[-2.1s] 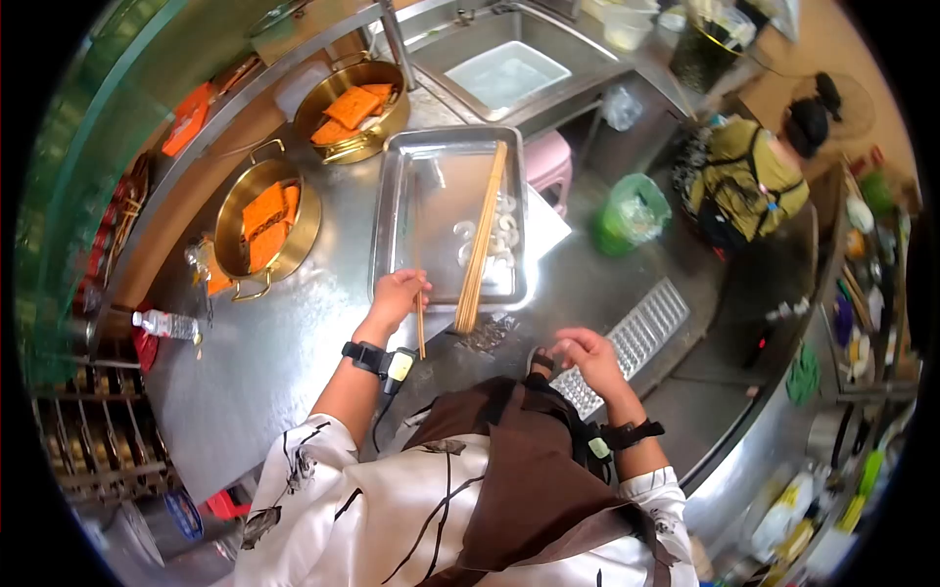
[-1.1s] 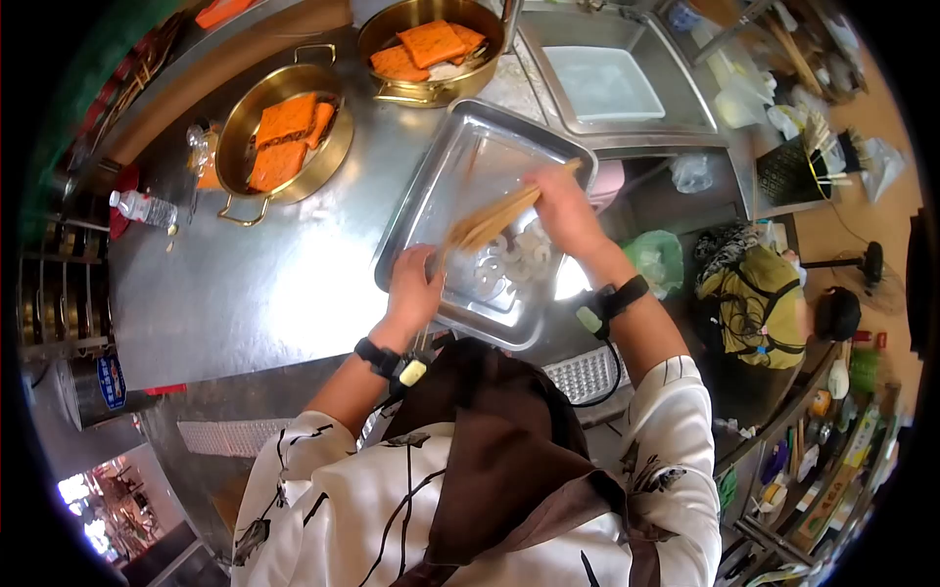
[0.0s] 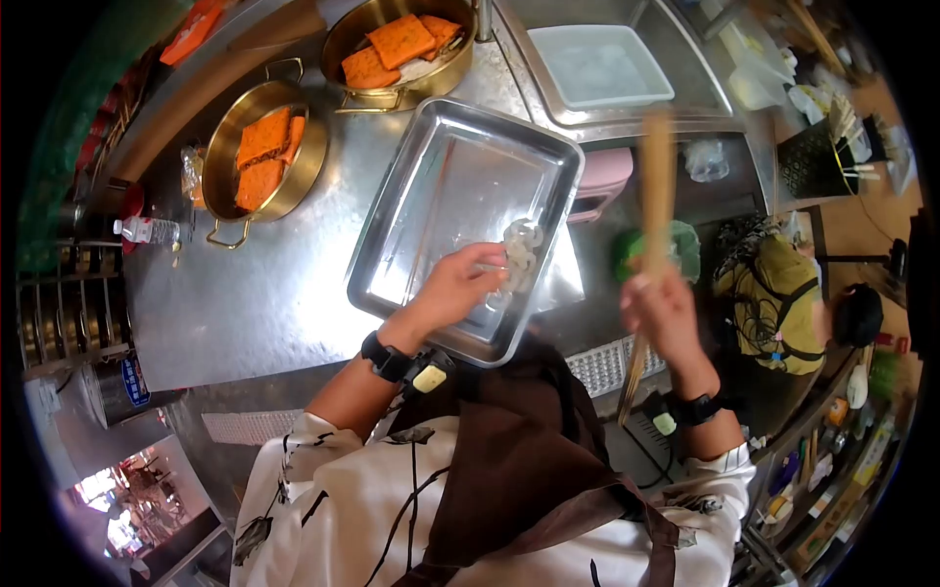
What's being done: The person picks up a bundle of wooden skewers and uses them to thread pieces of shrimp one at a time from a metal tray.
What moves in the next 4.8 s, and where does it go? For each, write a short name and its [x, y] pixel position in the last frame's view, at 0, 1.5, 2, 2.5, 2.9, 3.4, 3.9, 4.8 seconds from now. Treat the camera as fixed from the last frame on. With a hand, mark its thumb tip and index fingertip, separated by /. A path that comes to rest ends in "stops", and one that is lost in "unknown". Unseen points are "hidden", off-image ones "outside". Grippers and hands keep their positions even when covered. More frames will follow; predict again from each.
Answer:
bundle of wooden skewers: [654, 257] [581, 363] [615, 362] [621, 368] [616, 365] [604, 360] stops
single wooden skewer: hidden hidden [560, 389] [584, 385] [583, 378] [568, 383] [564, 391] [573, 391]
raw peeled shrimp: hidden hidden hidden [478, 267] [488, 266] [497, 273] [521, 282] [547, 306]
left hand: [502, 272]/[503, 245] [542, 305]/[543, 297] [528, 316]/[530, 311] [477, 279]/[470, 260] [491, 267]/[488, 257] [487, 267]/[494, 252] [509, 276]/[519, 269] [533, 297]/[544, 284]
right hand: [638, 274]/[630, 262] [520, 343]/[521, 336] [549, 337]/[536, 338] [574, 347]/[573, 322] [576, 345]/[572, 325] [551, 347]/[546, 324] [545, 347]/[538, 322] [555, 344]/[546, 325]

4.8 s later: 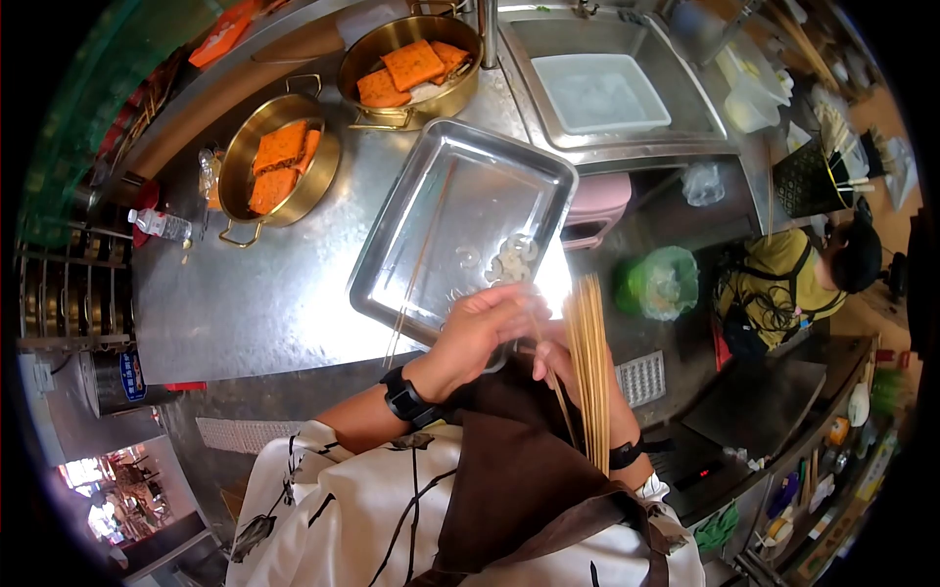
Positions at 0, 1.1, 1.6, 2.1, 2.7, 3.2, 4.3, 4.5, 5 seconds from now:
bundle of wooden skewers: [590, 371] [596, 359] [619, 355] [615, 355] [606, 359] [623, 361] [611, 362] [607, 362] [604, 364]
single wooden skewer: hidden hidden hidden hidden [587, 359] [573, 379] [558, 372] stops
left hand: [521, 297]/[532, 286] [532, 305]/[548, 312] [535, 299]/[544, 303] [533, 284]/[523, 253] [572, 301]/[572, 297] [508, 285]/[515, 284] [483, 273]/[488, 254] [480, 266]/[488, 250] [487, 275]/[495, 259]
right hand: [542, 343]/[534, 325] [545, 332]/[545, 320] [560, 343]/[555, 327] [551, 339]/[538, 328] [538, 346]/[523, 339] [564, 338]/[547, 334] [548, 345]/[532, 325] [541, 347]/[525, 326] [537, 348]/[522, 326]

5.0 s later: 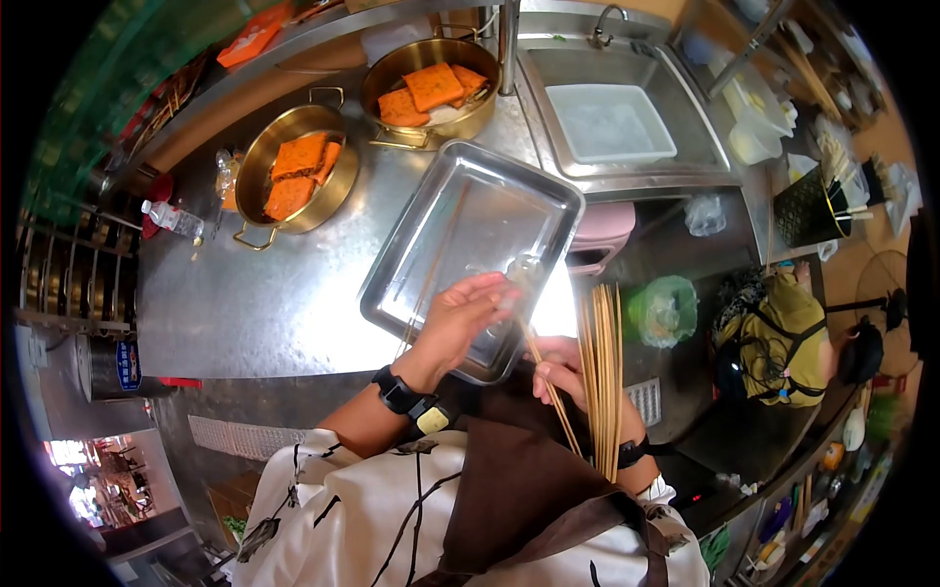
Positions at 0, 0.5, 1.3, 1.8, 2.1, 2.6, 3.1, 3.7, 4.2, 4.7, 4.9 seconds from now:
bundle of wooden skewers: [604, 380] [606, 383] [606, 381] [610, 381] [610, 382] [609, 381] [607, 375] [620, 370] [605, 366] [615, 363] [617, 361]
single wooden skewer: [554, 386] [557, 389] [559, 389] [562, 390] [564, 391] [565, 390] [566, 392] [574, 403] [569, 399] hidden hidden
single wooden skewer: hidden hidden hidden hidden hidden hidden hidden hidden [588, 366] [561, 374] [562, 370]
raw peeled shrimp: [511, 295] [522, 298] [526, 303] [535, 316] [538, 321] [543, 328] [546, 338] [541, 336] hidden hidden hidden
left hand: [498, 293]/[506, 279] [510, 295]/[515, 279] [518, 300]/[518, 281] [527, 309]/[535, 296] [526, 301]/[539, 299] [533, 310]/[544, 310] [538, 325]/[553, 325] [537, 318]/[540, 316] [571, 309]/[569, 304] [532, 315]/[531, 297] [534, 313]/[536, 292]
right hand: [542, 363]/[528, 342] [547, 364]/[533, 341] [549, 363]/[536, 340] [551, 361]/[540, 337] [553, 361]/[540, 339] [554, 360]/[550, 349] [551, 353]/[562, 345] [556, 362]/[541, 353] [543, 353]/[531, 351] [554, 351]/[545, 348] [560, 337]/[545, 335]

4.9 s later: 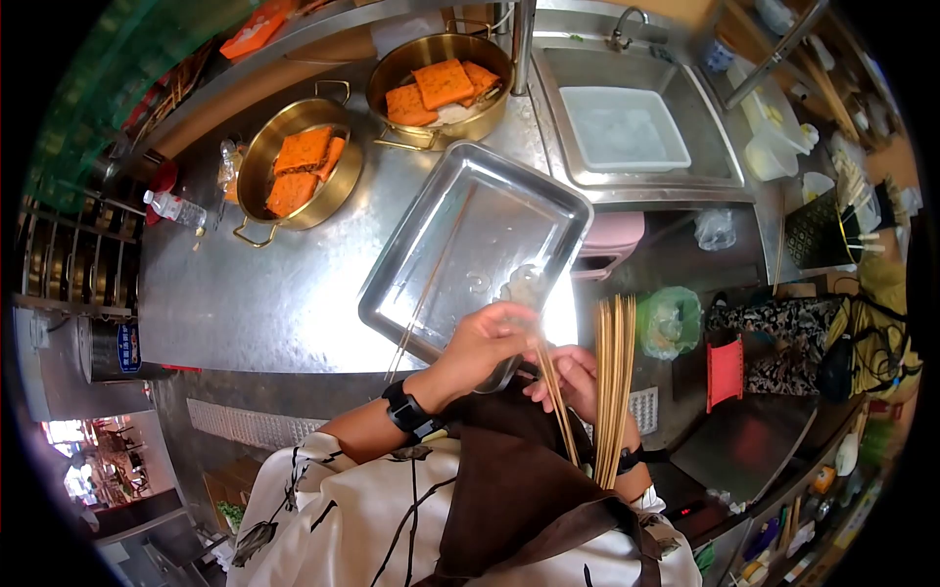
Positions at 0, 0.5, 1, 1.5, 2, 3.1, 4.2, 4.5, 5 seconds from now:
single wooden skewer: [557, 395] [556, 396] [558, 405] [560, 394] [559, 400] [557, 407] [560, 411] [563, 409] [568, 414]
raw peeled shrimp: hidden [477, 279] [477, 279] [503, 295] [529, 310] [534, 337] [542, 347] [547, 350] [552, 358]
left hand: [532, 335]/[536, 313] [534, 340]/[539, 323] [567, 330]/[580, 289] [488, 281]/[476, 264] [516, 302]/[520, 296] [531, 335]/[530, 325] [535, 326]/[544, 327] [539, 329]/[551, 333] [546, 340]/[556, 342]
right hand: [557, 360]/[542, 357] [552, 372]/[540, 353] [551, 375]/[536, 356] [557, 375]/[548, 348] [553, 377]/[543, 348] [550, 384]/[541, 358] [553, 389]/[544, 359] [554, 386]/[558, 368] [556, 384]/[566, 371]

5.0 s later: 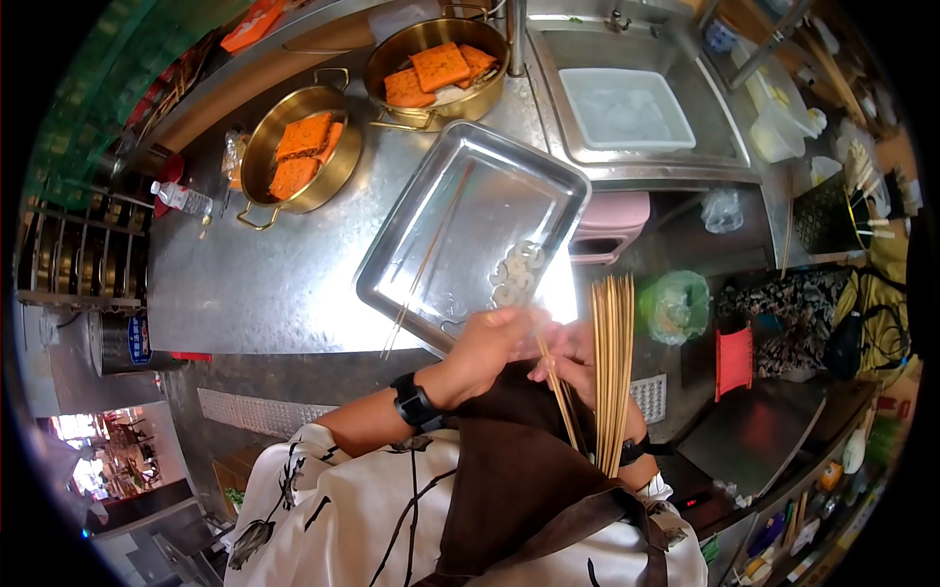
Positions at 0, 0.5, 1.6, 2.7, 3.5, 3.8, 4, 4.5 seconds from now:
bundle of wooden skewers: [613, 374] [617, 378] [605, 378] [624, 380] [626, 393] [622, 395] [613, 392] [601, 394]
single wooden skewer: [560, 389] [549, 392] [548, 418] [550, 401] [556, 408] [552, 410] [546, 409] [534, 413]
raw peeled shrimp: [539, 327] [528, 332] hidden [525, 342] [539, 359] [532, 364] [523, 363] [507, 367]
left hand: [536, 310]/[547, 314] [531, 313]/[542, 319] [580, 318]/[581, 325] [511, 277]/[524, 271] [511, 295]/[500, 280] [498, 286]/[494, 273] [506, 293]/[506, 278] [506, 305]/[508, 289]
right hand: [548, 357]/[557, 344] [558, 348]/[551, 343] [542, 357]/[527, 353] [563, 371]/[551, 341] [568, 373]/[560, 337] [563, 375]/[554, 338] [552, 372]/[541, 338] [537, 377]/[526, 341]

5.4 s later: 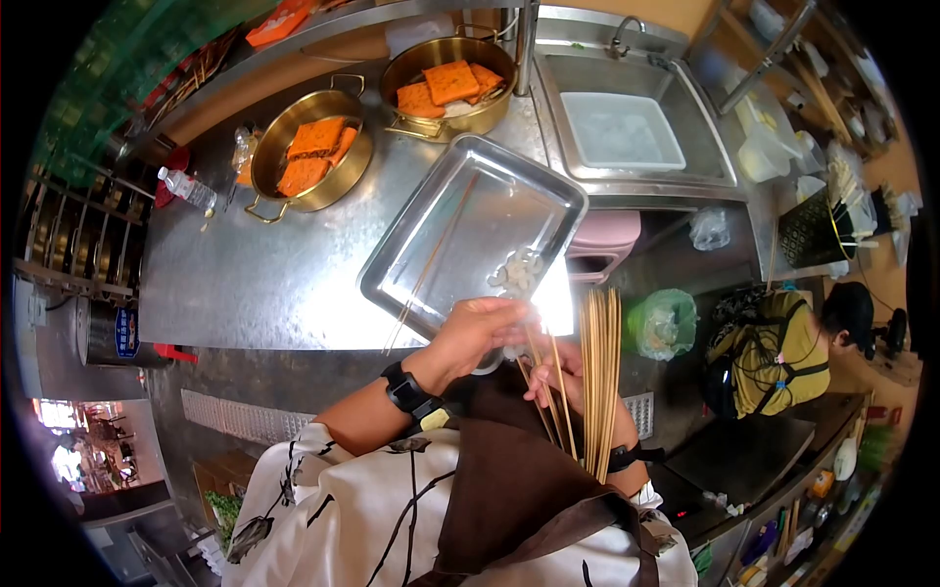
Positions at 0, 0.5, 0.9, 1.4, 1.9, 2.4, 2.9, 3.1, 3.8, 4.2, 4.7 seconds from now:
bundle of wooden skewers: [601, 383] [598, 371] [593, 362] [587, 359] [583, 360] [599, 357] [608, 359] [607, 358] [590, 359] [583, 362] [581, 364]
single wooden skewer: [536, 404] [535, 394] [532, 387] [527, 385] [523, 386] hidden hidden hidden hidden hidden hidden
single wooden skewer: [562, 392] [561, 380] [557, 371] [552, 369] [546, 370] [556, 370] [565, 368] [562, 369] [550, 368] [543, 370] [543, 370]
raw peeled shrimp: hidden hidden hidden hidden hidden hidden [487, 310] [491, 312] [502, 286] [511, 283] [516, 285]
left hand: [521, 304]/[529, 304] [523, 304]/[532, 310] [518, 300]/[526, 308] [513, 293]/[524, 300] [508, 302]/[519, 310] [513, 297]/[515, 306] [484, 294]/[478, 285] [491, 323]/[488, 301] [492, 283]/[497, 280] [504, 278]/[506, 275] [510, 280]/[512, 277]
right hand: [540, 362]/[530, 328] [535, 351]/[534, 335] [532, 345]/[535, 335] [526, 339]/[533, 330] [522, 342]/[524, 337] [548, 332]/[528, 328] [558, 330]/[554, 304] [557, 334]/[554, 306] [543, 340]/[539, 309] [533, 343]/[526, 307] [532, 343]/[524, 304]

